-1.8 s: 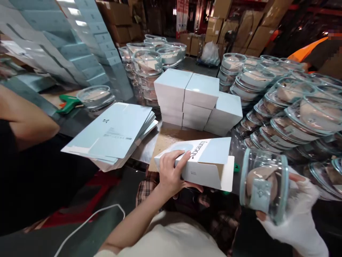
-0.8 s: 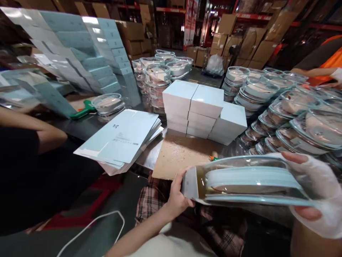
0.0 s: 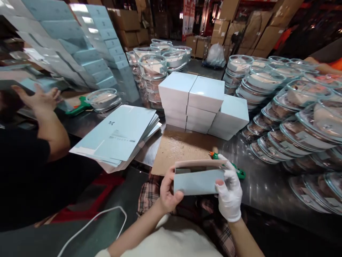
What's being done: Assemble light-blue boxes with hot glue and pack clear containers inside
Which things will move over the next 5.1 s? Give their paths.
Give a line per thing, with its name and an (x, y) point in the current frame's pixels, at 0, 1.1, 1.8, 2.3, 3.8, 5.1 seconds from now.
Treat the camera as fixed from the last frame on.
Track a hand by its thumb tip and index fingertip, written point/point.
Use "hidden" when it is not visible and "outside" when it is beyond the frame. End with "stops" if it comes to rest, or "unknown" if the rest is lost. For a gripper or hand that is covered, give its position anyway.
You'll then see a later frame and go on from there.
light-blue box: (199, 179) (189, 195) (188, 199) (193, 194) (196, 203) hidden
green hot glue gun: (231, 166) (247, 168) (218, 202) hidden (229, 169) (229, 169)
left hand: (181, 196)/(183, 176) (185, 183)/(182, 176) (197, 185)/(195, 176) (192, 186)/(189, 177) (188, 182)/(188, 180) (177, 181)/(171, 161)
right hand: (217, 181)/(218, 173) (236, 181)/(241, 182) (210, 204)/(213, 208) unknown

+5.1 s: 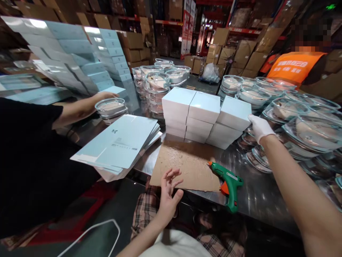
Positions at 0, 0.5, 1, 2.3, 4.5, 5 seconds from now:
light-blue box: (118, 141) (118, 141) (118, 141) (118, 141) hidden (184, 213)
left hand: (178, 188)/(171, 169) (176, 188)/(169, 171) (244, 204)/(241, 178) outside unknown

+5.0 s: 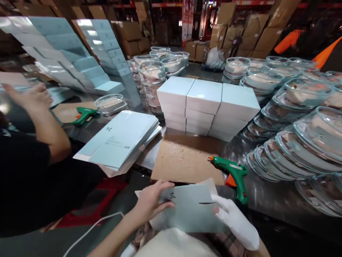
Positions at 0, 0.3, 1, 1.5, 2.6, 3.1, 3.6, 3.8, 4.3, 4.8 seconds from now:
green hot glue gun: (231, 171) (231, 171) (231, 171) (231, 171) (249, 182) (213, 203) (224, 178) (227, 172) (222, 169) (222, 169)
light-blue box: (184, 207) (190, 215) (203, 194) (210, 200) (197, 201) (200, 201) (187, 198) (188, 199) (198, 210) (194, 210)
left hand: (174, 204)/(173, 188) (178, 234)/(183, 185) (184, 212)/(178, 185) (196, 224)/(191, 198) (193, 192)/(190, 183) (199, 196)/(195, 187) (181, 192)/(176, 182) (179, 194)/(175, 183) (186, 201)/(181, 185) (183, 198)/(181, 191)
right hand: (212, 204)/(201, 198) (215, 220)/(194, 212) (238, 223)/(249, 194) (225, 200)/(229, 186) (233, 198)/(230, 209) (210, 207)/(210, 206) unknown

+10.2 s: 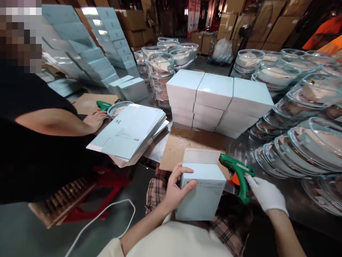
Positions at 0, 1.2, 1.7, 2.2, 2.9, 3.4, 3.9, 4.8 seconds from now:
light-blue box: (200, 190) (208, 173) (233, 132) (261, 84) stops
light-blue box: (127, 131) (127, 131) (127, 131) (130, 126) (184, 198) (217, 203) (215, 197) (194, 191)
left hand: (196, 181)/(193, 173) (181, 171)/(175, 151) (137, 119)/(116, 106) (129, 122)/(113, 113) (184, 194)/(186, 178) (189, 204)/(189, 174) (200, 214)/(198, 192) (189, 184)/(186, 175)

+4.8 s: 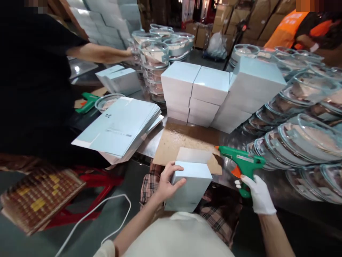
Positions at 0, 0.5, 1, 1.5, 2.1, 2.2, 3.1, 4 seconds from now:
light-blue box: (190, 184) (200, 189) (196, 186) (197, 188) (197, 194) (197, 192) (210, 177) (185, 164)
clear lidded container: (317, 137) (317, 137) (317, 137) (317, 137) (317, 137) (317, 137) (317, 137) outside
left hand: (185, 178)/(182, 170) (203, 180)/(198, 171) (193, 179)/(189, 170) (191, 182)/(187, 171) (189, 182)/(187, 178) (190, 182)/(187, 179) (184, 164)/(163, 146) (176, 182)/(168, 158)

